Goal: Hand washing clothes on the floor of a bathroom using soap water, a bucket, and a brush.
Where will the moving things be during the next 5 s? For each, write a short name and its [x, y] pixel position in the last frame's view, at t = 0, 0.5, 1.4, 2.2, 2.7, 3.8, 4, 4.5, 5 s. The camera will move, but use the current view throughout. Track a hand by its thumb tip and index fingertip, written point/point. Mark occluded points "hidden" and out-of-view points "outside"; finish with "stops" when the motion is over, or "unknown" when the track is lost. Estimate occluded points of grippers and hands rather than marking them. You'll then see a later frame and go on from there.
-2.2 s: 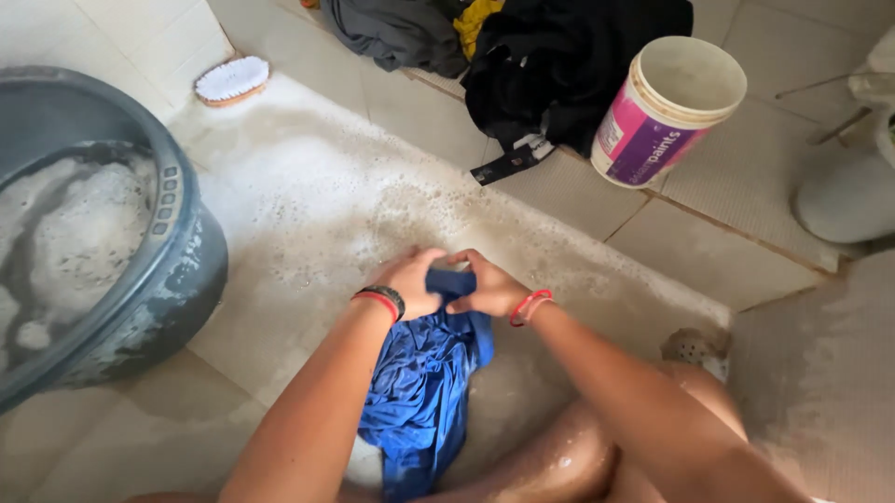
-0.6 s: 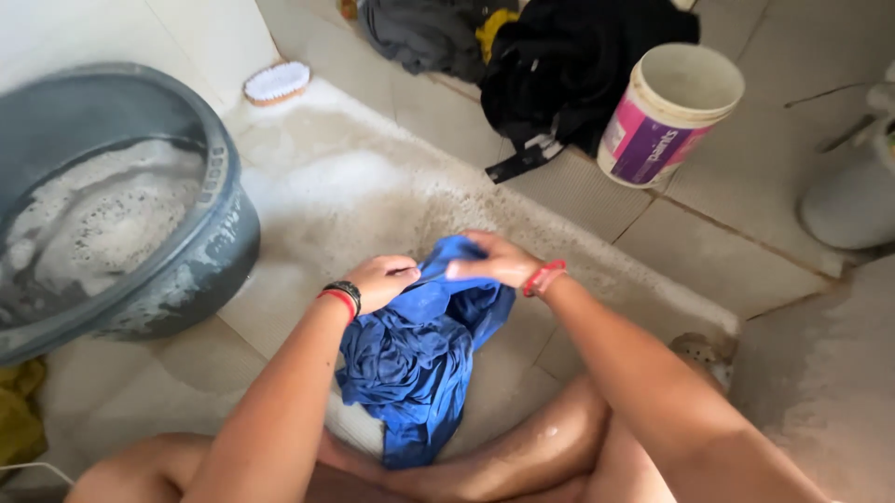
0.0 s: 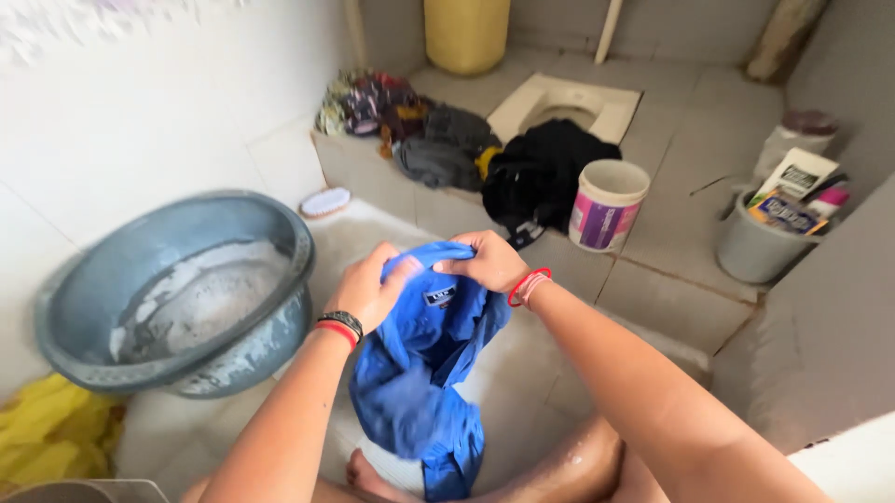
blue collared shirt: [420, 363] [442, 313] [454, 371] [471, 462] [474, 479] [463, 481] stops
oval scrub brush with white bristles: [324, 203] [324, 203] [324, 203] [324, 203] [324, 203] [324, 203] [324, 203] [324, 203] [266, 228]
left hand: [410, 269]/[400, 257] [387, 276]/[377, 279] [392, 275]/[395, 284] [464, 368]/[442, 337] [453, 390]/[442, 364] [322, 262]/[301, 247] [310, 261]/[278, 245] [297, 260]/[261, 255] [266, 261]/[263, 255]
right hand: [438, 272]/[438, 266] [481, 232]/[482, 215] [508, 285]/[502, 265] [460, 373]/[462, 332] [466, 407]/[473, 359] [337, 269]/[329, 249] [327, 272]/[317, 250] [321, 279]/[315, 254] [318, 286]/[316, 263]

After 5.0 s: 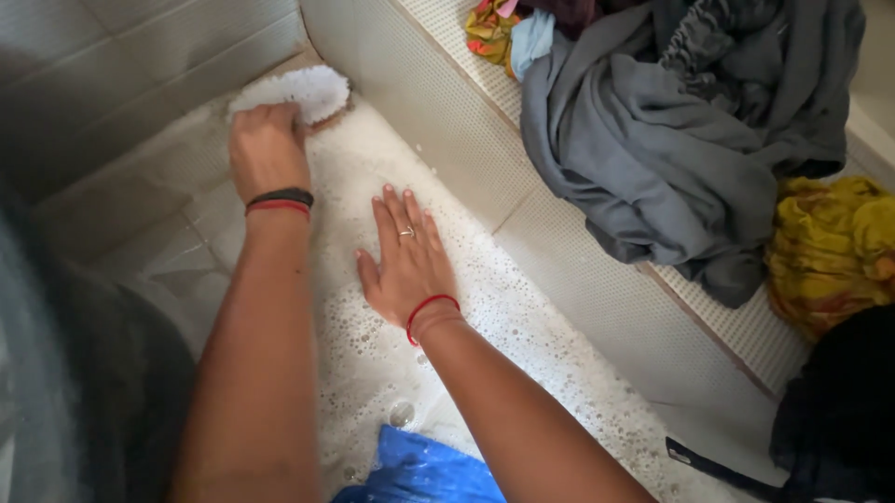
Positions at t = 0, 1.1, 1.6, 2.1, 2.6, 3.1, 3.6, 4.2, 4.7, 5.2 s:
oval scrub brush with white bristles: [291, 101] outside outside outside outside outside outside outside outside outside
left hand: [298, 126]/[296, 111] [507, 448]/[517, 444] outside [564, 446]/[538, 421] outside outside outside/[520, 490] [505, 465]/[487, 439] [529, 491]/[499, 455] outside/[548, 468]
right hand: [363, 254]/[381, 198] outside/[569, 451] outside outside outside outside outside outside outside outside

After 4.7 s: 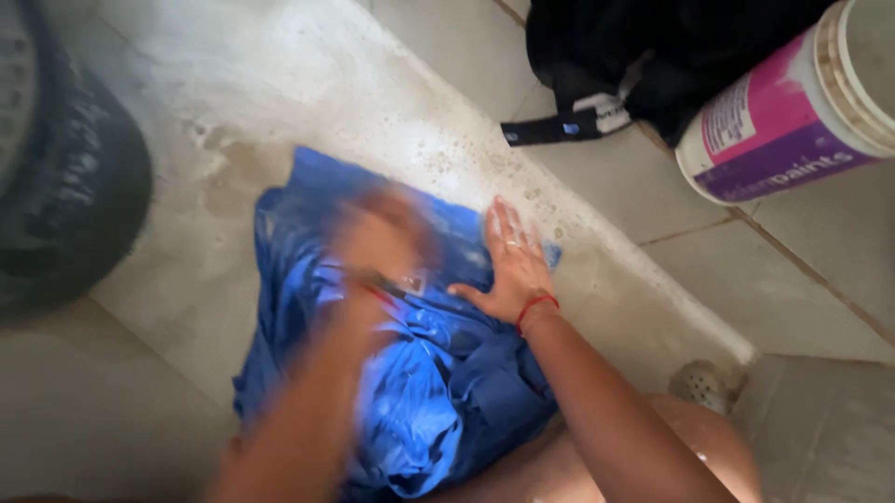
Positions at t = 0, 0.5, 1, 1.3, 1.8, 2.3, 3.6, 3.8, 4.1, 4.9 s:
oval scrub brush with white bristles: [399, 231] [465, 255] [464, 255] [348, 206] [326, 216] [486, 240] [486, 242] [589, 276] [536, 250] [530, 258]
left hand: [396, 213]/[362, 198] [425, 228]/[417, 202] [453, 260]/[447, 236] [378, 207]/[363, 197] [347, 192]/[332, 173] [415, 227]/[384, 196] [444, 259]/[442, 208] [460, 267]/[458, 212] [472, 265]/[470, 218] [521, 259]/[516, 227]
right hand: [457, 295]/[493, 209] [468, 288]/[485, 220] [462, 293]/[488, 205] [454, 292]/[491, 205] [462, 276]/[493, 212] [501, 214]/[473, 196] [466, 285]/[486, 233] [559, 297]/[580, 249] [526, 294]/[522, 237] [536, 321]/[568, 225]

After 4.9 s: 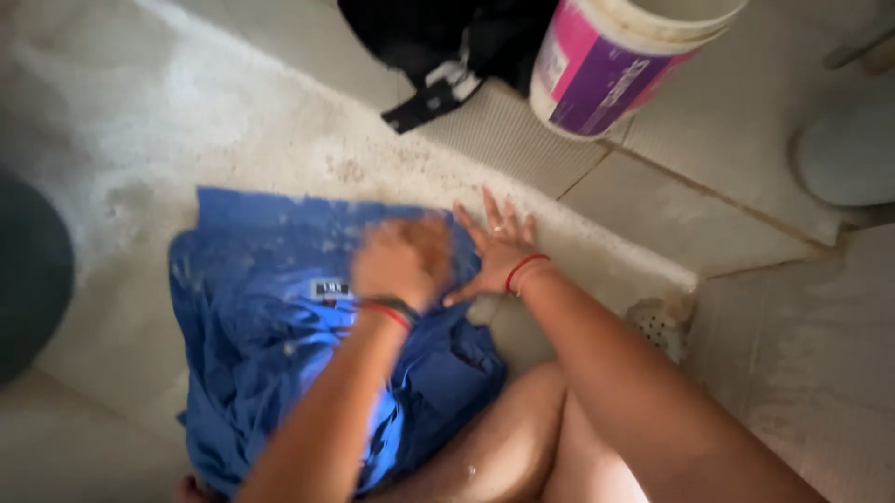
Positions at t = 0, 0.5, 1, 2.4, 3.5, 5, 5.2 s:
oval scrub brush with white bristles: [427, 249] [367, 241] [289, 246] [327, 256] [277, 249] [281, 252] [330, 237]
left hand: [417, 253]/[404, 224] [386, 239]/[359, 219] [321, 244]/[294, 216] [339, 254]/[331, 238] [302, 245]/[277, 217] [313, 250]/[296, 225] [336, 237]/[325, 238]
right hand: [452, 305]/[455, 204] [450, 313]/[454, 205] [420, 311]/[432, 201] [421, 315]/[425, 212] [418, 314]/[433, 200] [422, 306]/[436, 209] [423, 308]/[433, 211]

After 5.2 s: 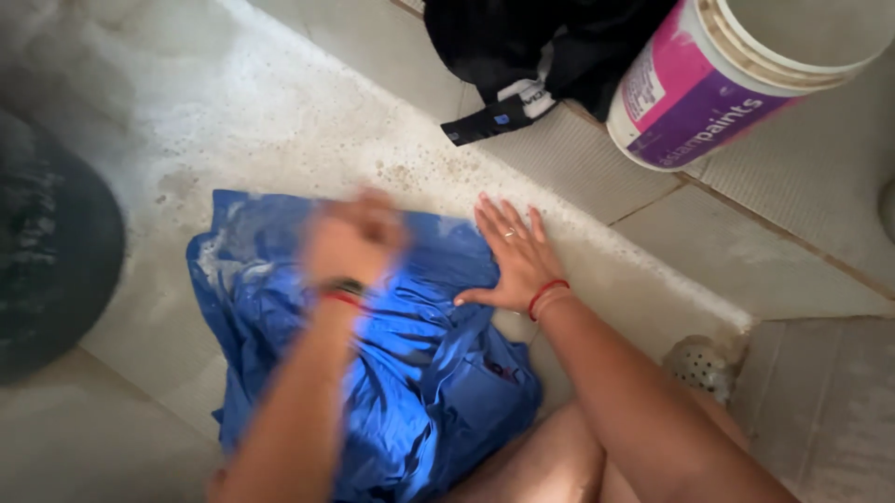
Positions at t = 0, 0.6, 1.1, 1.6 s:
oval scrub brush with white bristles: [375, 226] [417, 254] [424, 250] [362, 236]
left hand: [381, 227]/[369, 227] [422, 259]/[409, 224] [402, 237]/[382, 221] [381, 241]/[350, 211]

